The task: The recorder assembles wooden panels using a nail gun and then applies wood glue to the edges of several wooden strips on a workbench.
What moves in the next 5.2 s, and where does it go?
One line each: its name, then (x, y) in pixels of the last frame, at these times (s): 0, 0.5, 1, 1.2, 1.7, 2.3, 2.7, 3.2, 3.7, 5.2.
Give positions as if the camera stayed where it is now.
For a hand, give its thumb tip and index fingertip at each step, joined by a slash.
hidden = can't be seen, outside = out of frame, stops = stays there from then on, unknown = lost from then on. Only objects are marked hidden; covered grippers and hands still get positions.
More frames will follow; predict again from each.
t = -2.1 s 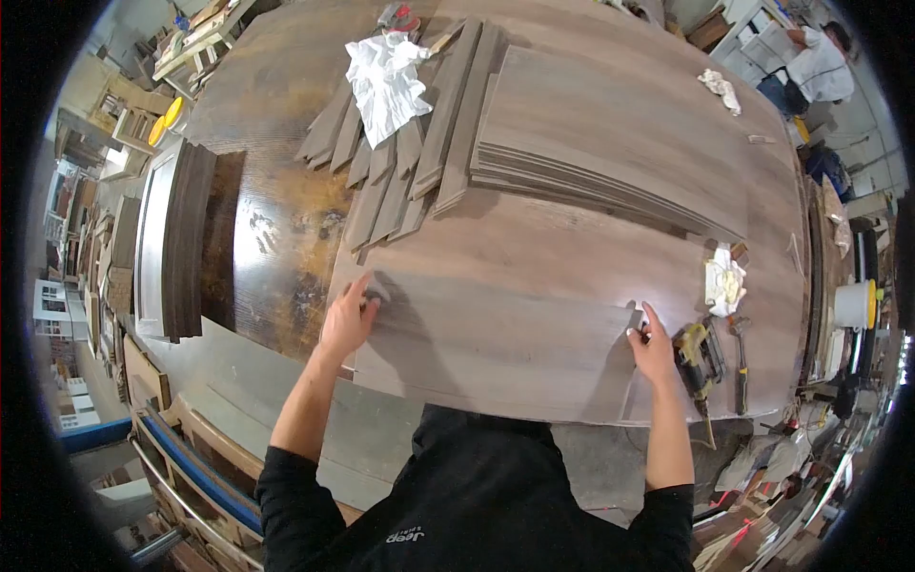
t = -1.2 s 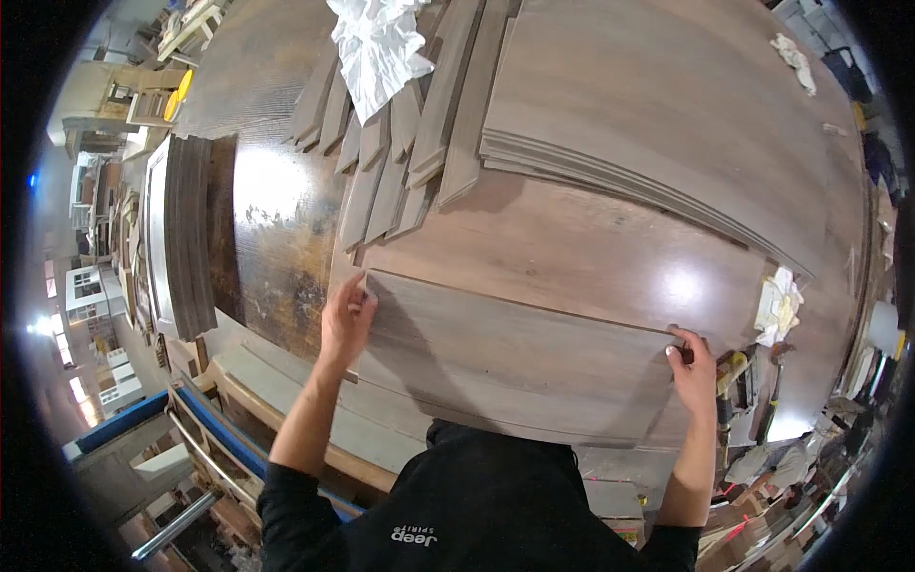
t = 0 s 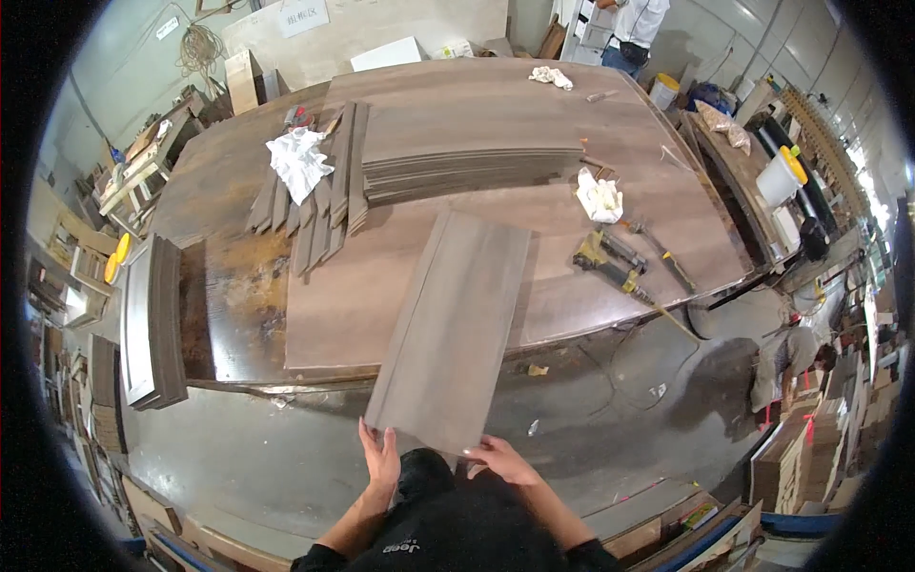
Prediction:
framed gray-brown wooden cabinet door: (455, 329) (429, 351) (444, 329) (448, 313) (449, 308) (442, 307) (442, 303) (450, 309) stops
yellow and black pneumatic nail gun: (608, 260) (608, 260) (608, 260) (608, 260) (608, 260) (608, 260) (608, 260) (608, 260) (612, 259) (601, 327)
left hand: (391, 427)/(361, 409) (375, 452)/(350, 435) (330, 343)/(324, 328) (355, 357)/(343, 330) (358, 376)/(350, 347) (353, 375)/(348, 345) (357, 361)/(350, 334) (341, 318)/(336, 321) (370, 316)/(360, 296) (542, 346)/(553, 314)
right hand: (469, 445)/(466, 437) (466, 371)/(465, 369) (524, 358)/(521, 375) (565, 339)/(571, 328) (573, 334)/(571, 312) (565, 330)/(563, 308) (573, 328)/(572, 301) (571, 298)/(575, 296) (602, 281)/(608, 260) (589, 334)/(589, 311)

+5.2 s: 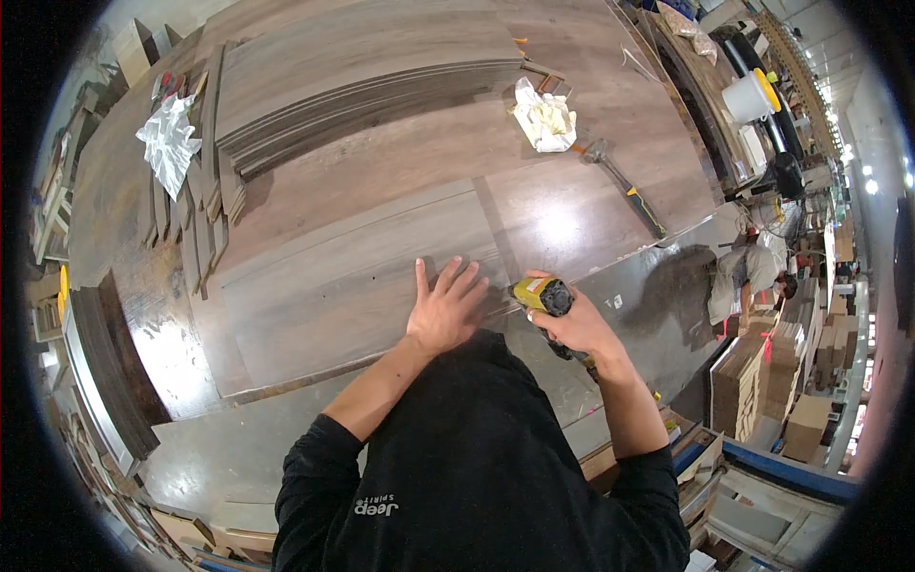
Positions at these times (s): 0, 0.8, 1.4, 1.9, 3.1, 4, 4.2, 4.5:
yellow and black pneumatic nail gun: (548, 306) (547, 319) (527, 223) (512, 190) (512, 267) (237, 408) stops
left hand: (477, 317)/(485, 280) (477, 316)/(486, 279) (425, 337)/(426, 301) (417, 339)/(415, 305) (353, 368)/(339, 334) (274, 385)/(267, 375) stops
right hand: (532, 315)/(531, 277) (531, 325)/(530, 289) (509, 217)/(505, 191) (495, 187)/(487, 167) (509, 268)/(500, 224) (284, 410)/(258, 374) stops

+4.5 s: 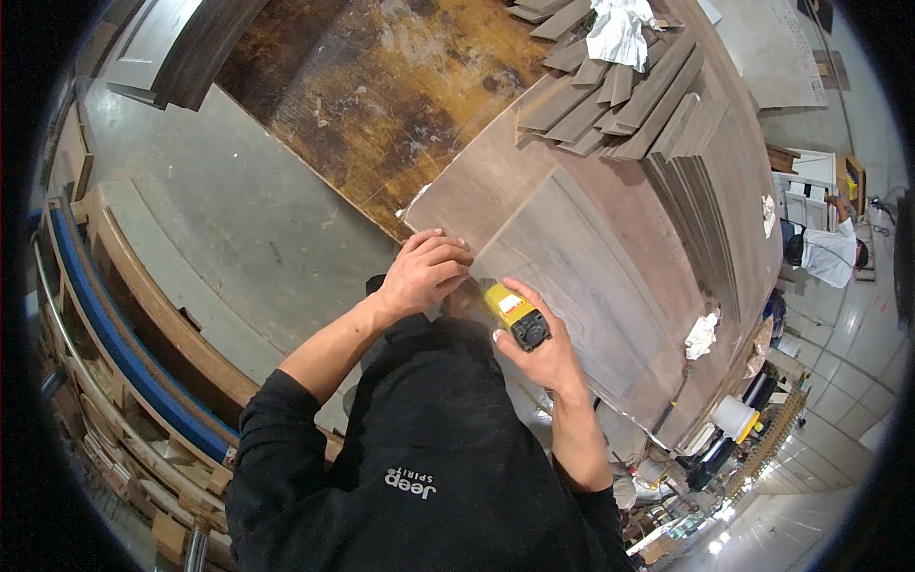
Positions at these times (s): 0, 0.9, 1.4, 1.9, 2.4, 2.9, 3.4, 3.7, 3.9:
yellow and black pneumatic nail gun: (516, 317) (532, 296) (600, 219) (595, 214) (599, 212) (597, 215) (557, 264) (554, 264) (560, 289)
left hand: (460, 275)/(465, 266) (471, 275)/(467, 262) (519, 227)/(515, 210) (519, 227)/(516, 208) (518, 226)/(516, 207) (519, 224)/(515, 208) (482, 262)/(480, 248) (483, 261)/(481, 249) (480, 268)/(484, 244)
right hand: (501, 334)/(508, 279) (519, 310)/(531, 253) (594, 199)/(598, 171) (591, 191)/(590, 166) (598, 188)/(599, 166) (596, 183)/(591, 181) (548, 249)/(552, 213) (541, 252)/(546, 218) (546, 288)/(562, 243)

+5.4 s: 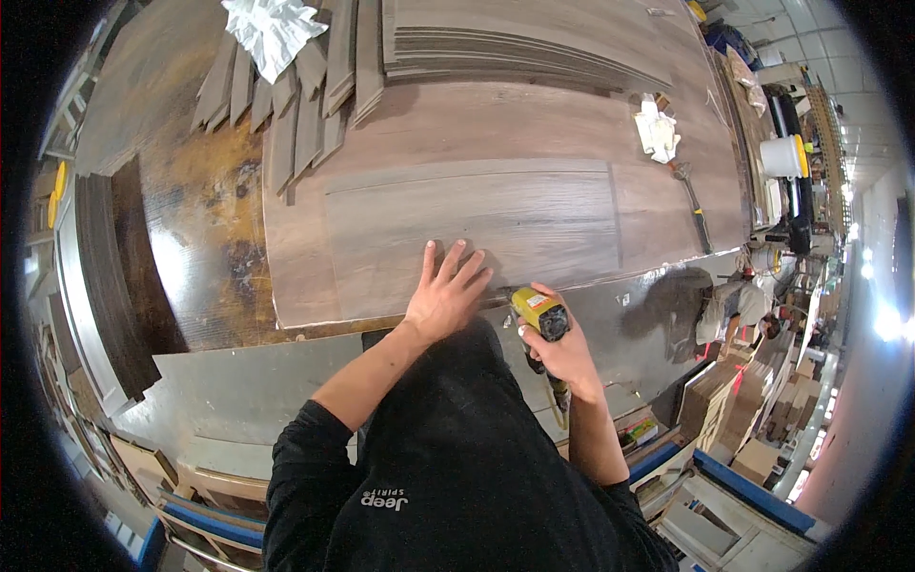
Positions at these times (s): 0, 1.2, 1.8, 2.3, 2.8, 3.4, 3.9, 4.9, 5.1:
yellow and black pneumatic nail gun: (542, 322) (611, 276) (463, 184) (459, 184) (519, 186) (572, 189) (605, 205) (649, 249) (660, 223)
left hand: (472, 308)/(487, 271) (448, 250)/(450, 218) (401, 184)/(392, 175) (399, 178)/(392, 173) (396, 177)/(388, 174) (391, 177)/(383, 175) (382, 188)/(377, 177) (333, 253)/(325, 258) (330, 251)/(323, 254)
right hand: (525, 328)/(534, 286) (600, 279)/(604, 243) (449, 187)/(448, 155) (453, 184)/(458, 152) (507, 178)/(512, 156) (564, 173)/(567, 155) (605, 187)/(607, 170) (640, 225)/(636, 226) (646, 212)/(664, 199)

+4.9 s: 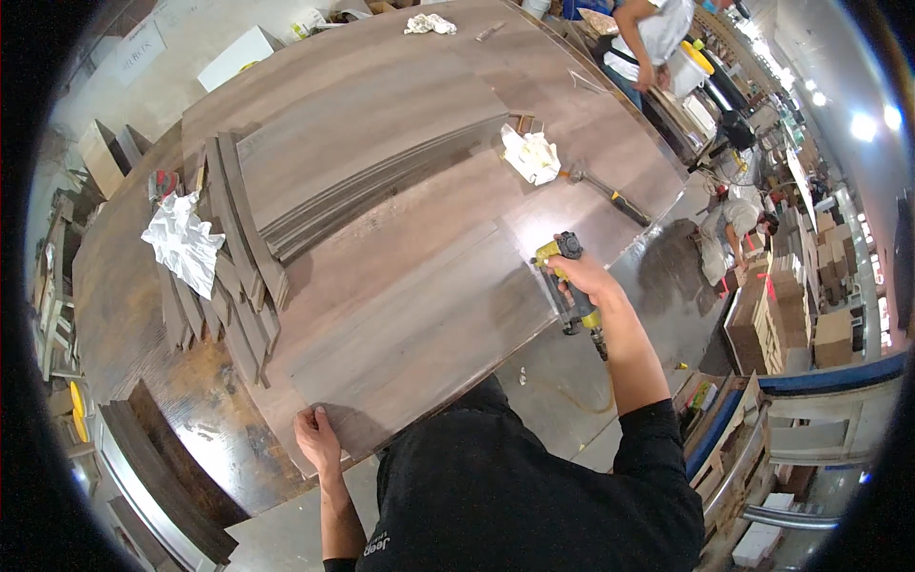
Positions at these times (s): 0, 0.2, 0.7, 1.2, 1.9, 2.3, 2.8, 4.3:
framed gray-brown wooden cabinet door: (429, 337) (429, 337) (420, 337) (424, 336) (394, 310) (406, 378) (414, 378) (421, 381)
yellow and black pneumatic nail gun: (563, 279) (572, 241) (564, 239) stops
left hand: (318, 408)/(316, 414) (316, 408)/(313, 411) (309, 420)/(306, 418) (326, 431)/(324, 424) (259, 427)/(266, 406) (328, 483)/(304, 466) (331, 482)/(318, 472) (274, 471)/(278, 445)
right hand: (549, 259)/(549, 260) (556, 238)/(570, 213) (515, 258)/(509, 247) (518, 246)/(511, 237) (545, 215)/(534, 207) (593, 270)/(575, 263) (583, 296)/(568, 294) (576, 242)/(546, 233)

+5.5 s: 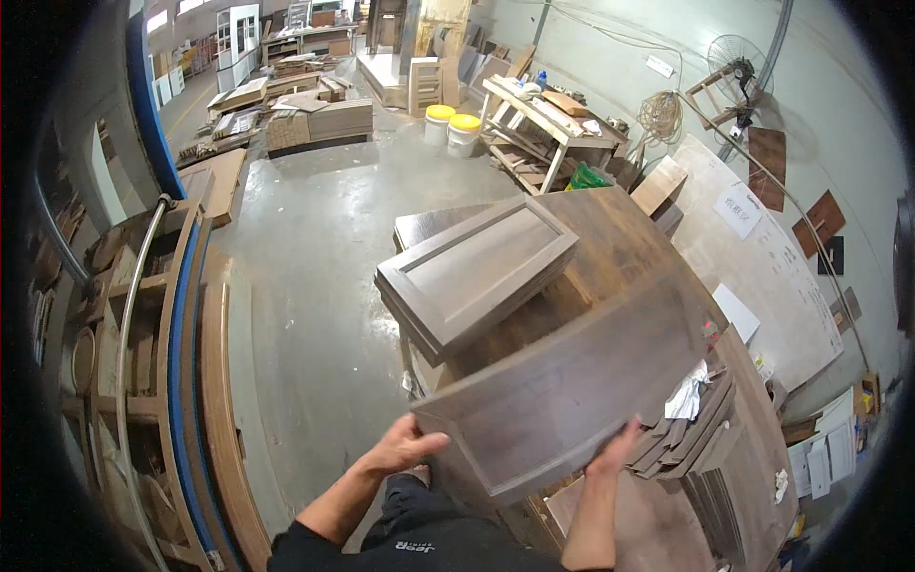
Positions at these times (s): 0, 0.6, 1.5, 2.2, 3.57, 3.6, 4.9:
framed gray-brown wooden cabinet door: (572, 393) (451, 282) (490, 253) stops
flat gray-brown wooden panel: (749, 479) (749, 479) (749, 479) (738, 499) (622, 562) (634, 562) (640, 566)
left hand: (444, 437)/(447, 414) (387, 341)/(391, 331) (521, 457)/(511, 460) (553, 541)/(569, 510) (583, 512)/(582, 494) (583, 515)/(581, 496) (591, 513)/(586, 507)
right hand: (637, 413)/(619, 396) (519, 286)/(504, 287) (589, 507)/(590, 510) (733, 516)/(716, 517) outside outside (638, 558)/(654, 554)

